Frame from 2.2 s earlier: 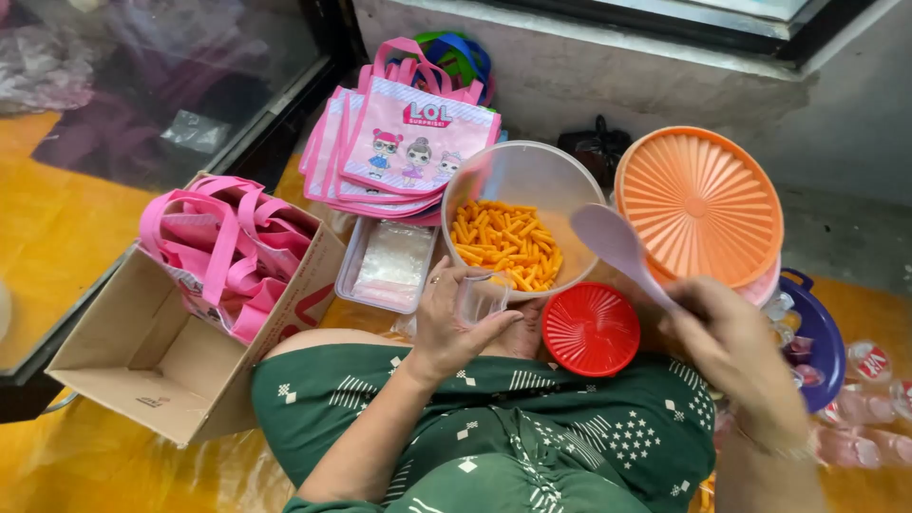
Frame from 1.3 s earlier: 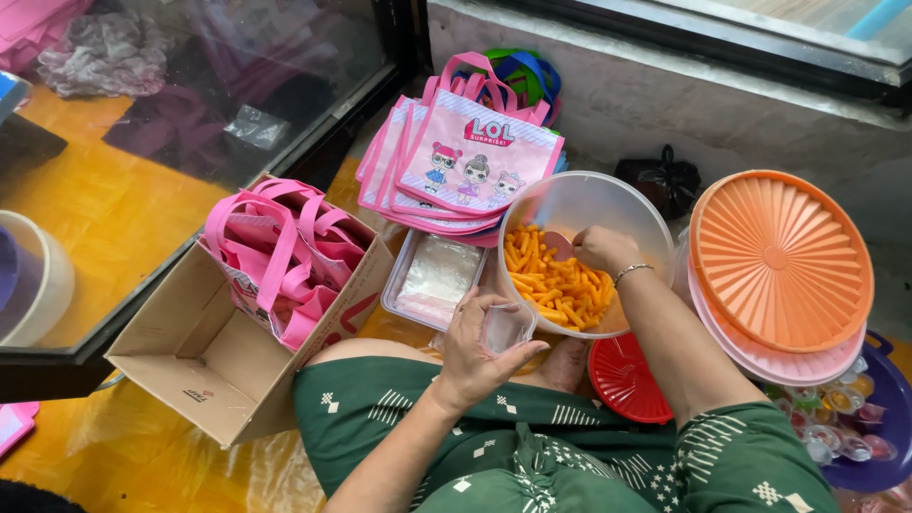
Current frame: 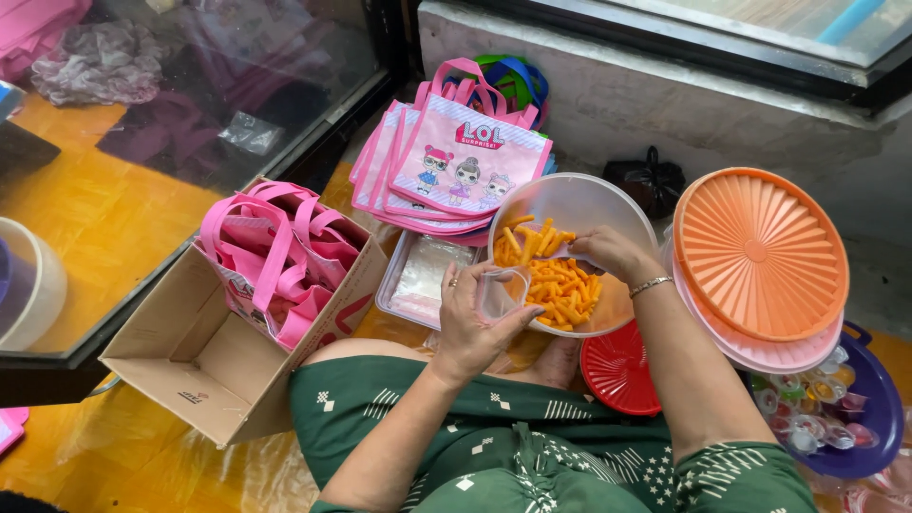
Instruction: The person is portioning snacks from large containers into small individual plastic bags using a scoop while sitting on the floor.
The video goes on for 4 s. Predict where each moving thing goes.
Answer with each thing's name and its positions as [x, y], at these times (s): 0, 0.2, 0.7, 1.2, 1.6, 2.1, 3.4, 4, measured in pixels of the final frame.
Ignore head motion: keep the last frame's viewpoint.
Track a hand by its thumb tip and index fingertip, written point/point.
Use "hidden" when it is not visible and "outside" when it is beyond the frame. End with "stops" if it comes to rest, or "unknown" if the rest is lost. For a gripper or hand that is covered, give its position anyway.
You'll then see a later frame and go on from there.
lilac plastic scoop: [560, 251] [574, 242] [650, 201] [642, 213] [633, 209] [625, 245] [552, 256] [576, 238]
small clear zip bag: [502, 296] [513, 273] [562, 248] [590, 255] [585, 250] [547, 220] [509, 260] [510, 239]
left hand: [539, 312]/[501, 276] [554, 285]/[512, 251] [603, 257]/[565, 220] [619, 272]/[592, 234] [618, 266]/[590, 222] [588, 230]/[548, 189] [552, 272]/[515, 227] [554, 242]/[511, 201]
right hand: [575, 249]/[572, 256] [586, 246]/[579, 254] [676, 220]/[675, 240] [672, 226]/[673, 242] [658, 224]/[657, 220] [606, 247]/[603, 246] [551, 269]/[550, 274] [589, 233]/[582, 240]

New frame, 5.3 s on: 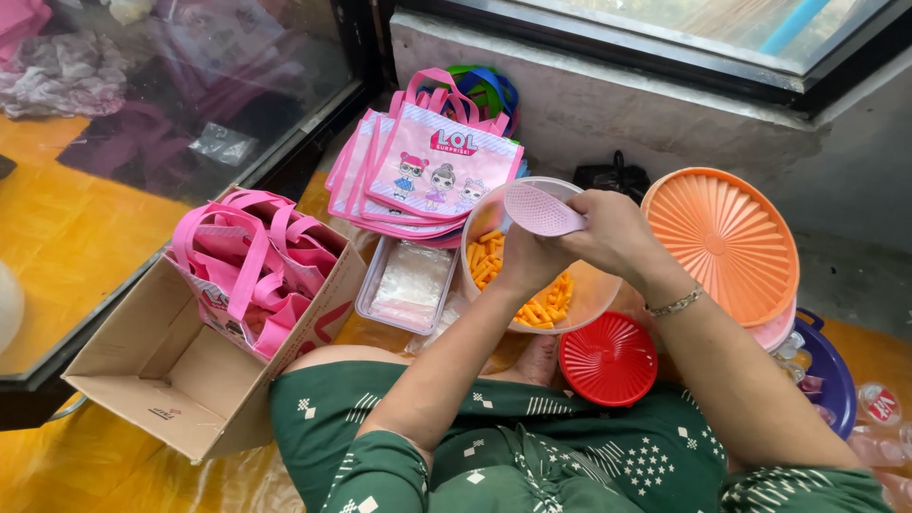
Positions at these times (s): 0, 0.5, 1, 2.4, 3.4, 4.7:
lilac plastic scoop: [553, 215] [546, 258] [544, 265] [594, 207] [590, 217] [565, 239]
small clear zip bag: [533, 249] [520, 279] [515, 281] [537, 253] [539, 257] [517, 266]
left hand: [590, 241]/[562, 204] [502, 230]/[472, 198] [498, 238]/[490, 216] [537, 269]/[532, 248] [528, 276]/[526, 233] [509, 257]/[501, 244]
right hand: [546, 240]/[556, 215] [560, 278]/[557, 273] [550, 276]/[543, 274] [575, 227]/[579, 227] [576, 232]/[578, 226] [561, 248]/[560, 241]

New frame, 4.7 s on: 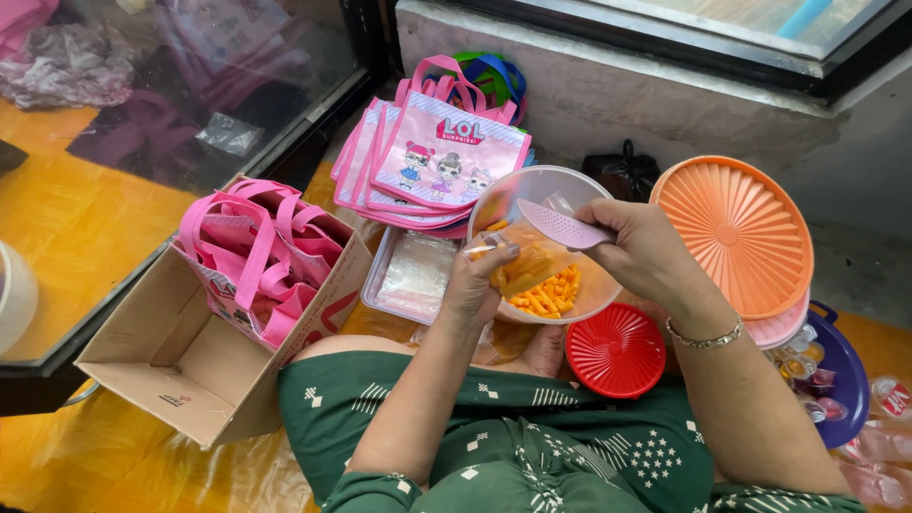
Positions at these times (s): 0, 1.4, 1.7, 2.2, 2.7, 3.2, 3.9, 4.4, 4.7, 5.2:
lilac plastic scoop: [573, 229] [551, 234] [558, 229] [551, 238] [543, 248] [558, 235] [643, 202] [594, 213] [577, 213] [585, 199]
small clear zip bag: [524, 256] [482, 250] [498, 262] [499, 265] [473, 261] [466, 236] [540, 232] [541, 247] stops
left hand: [516, 248]/[508, 235] [512, 265]/[480, 234] [522, 280]/[496, 250] [524, 283]/[496, 253] [501, 272]/[473, 241] [498, 245]/[466, 213] [553, 241]/[537, 214] [560, 262]/[540, 226] [552, 256]/[535, 221] [547, 247]/[534, 224]
right hand: [569, 238]/[569, 231] [549, 228]/[558, 225] [543, 232]/[544, 226] [523, 259]/[528, 265] [541, 255]/[528, 254] [551, 231]/[543, 231] [656, 200]/[632, 202] [588, 206]/[584, 206] [571, 205]/[568, 203] [601, 200]/[589, 201]

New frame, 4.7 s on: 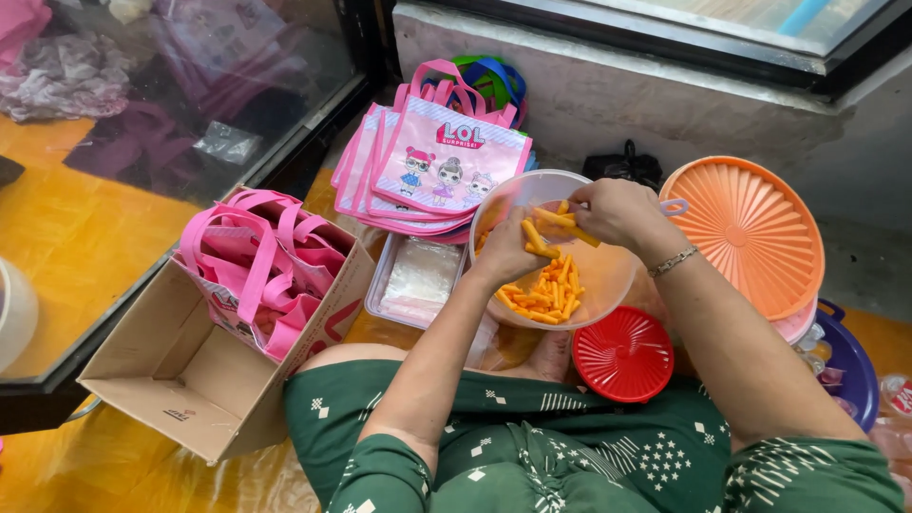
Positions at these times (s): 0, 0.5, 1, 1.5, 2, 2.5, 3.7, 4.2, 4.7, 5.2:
lilac plastic scoop: [580, 217] [588, 202] [583, 218] [583, 219] [572, 203] [568, 234] [581, 239] [641, 234] [652, 260] [661, 265]
small clear zip bag: [539, 251] [540, 254] [539, 256] [540, 254] [534, 250] [538, 253] [553, 254] [570, 267] [588, 300] [592, 303]
left hand: [556, 261]/[537, 225] [550, 251]/[536, 228] [550, 256]/[548, 226] [563, 263]/[548, 228] [560, 256]/[544, 223] [564, 265]/[554, 227] [536, 233]/[529, 201] [566, 310]/[582, 263] [588, 315]/[600, 283] [572, 287]/[597, 280]
right hand: [574, 208]/[571, 207] [604, 204]/[592, 204] [577, 207]/[572, 205] [592, 214]/[582, 209] [585, 210]/[583, 209] [564, 255]/[570, 243] [585, 260]/[587, 255] [624, 263]/[617, 257] [642, 273]/[632, 271] [642, 280]/[641, 276]

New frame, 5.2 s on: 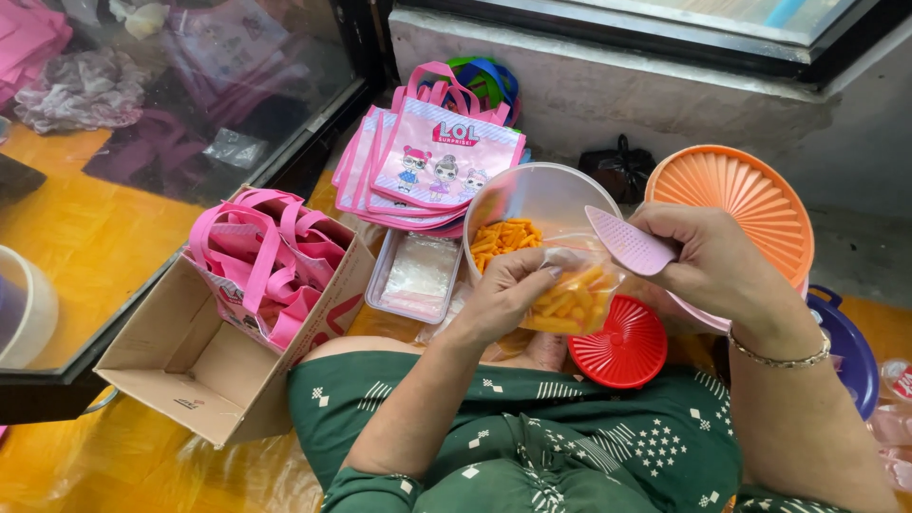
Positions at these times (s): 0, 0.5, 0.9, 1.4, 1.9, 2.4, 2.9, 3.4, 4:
lilac plastic scoop: [638, 245] [623, 256] [570, 203] [540, 235] [546, 267] [536, 244] [556, 221] [623, 208] [581, 205]
small clear zip bag: [576, 285] [554, 263] [493, 246] [460, 243] [460, 245] [460, 248] [485, 231] [541, 229] [535, 227]
left hand: [556, 271]/[581, 264] [583, 307]/[534, 208] [526, 261]/[477, 219] [485, 249]/[449, 214] [489, 260]/[449, 211] [480, 256]/[443, 208] [510, 236]/[473, 191] [550, 233]/[537, 199] [557, 237]/[535, 197]
right hand: [621, 260]/[620, 256] [595, 269]/[594, 252] [550, 239]/[564, 195] [537, 234]/[541, 234] [539, 274]/[541, 274] [539, 248]/[534, 249] [561, 220]/[550, 225] [633, 204]/[625, 215] [579, 205]/[576, 203]

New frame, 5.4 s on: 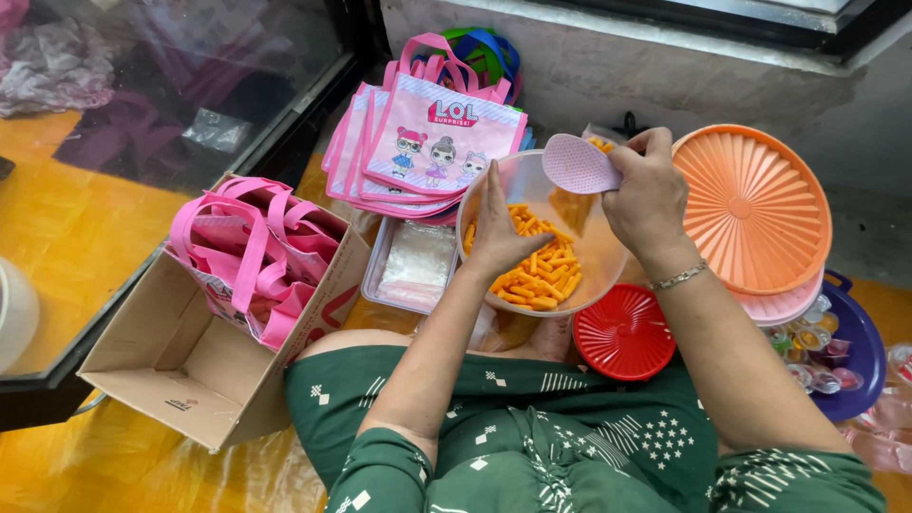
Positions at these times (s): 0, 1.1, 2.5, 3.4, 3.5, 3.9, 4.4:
lilac plastic scoop: [590, 167] [611, 232] [683, 260] [512, 298] [502, 313] [528, 325] [556, 214]
small clear zip bag: [580, 192] [553, 261] [519, 309] [369, 338] [373, 348] [413, 339] [492, 362]
orange ribbed round lid: [745, 208] [745, 208] [742, 210] [541, 206] [533, 215] [542, 225] [543, 228]
left hand: [554, 239]/[492, 159] [548, 319]/[554, 229] [523, 304]/[523, 267] [366, 337]/[350, 325] [379, 341]/[361, 334] [416, 330]/[399, 326] [498, 350]/[486, 337]
right hand: [610, 186]/[610, 165] [587, 261]/[588, 258] [696, 282]/[694, 255] [549, 297]/[539, 288] [538, 307]/[529, 304] [563, 323]/[543, 308] [553, 239]/[561, 204]

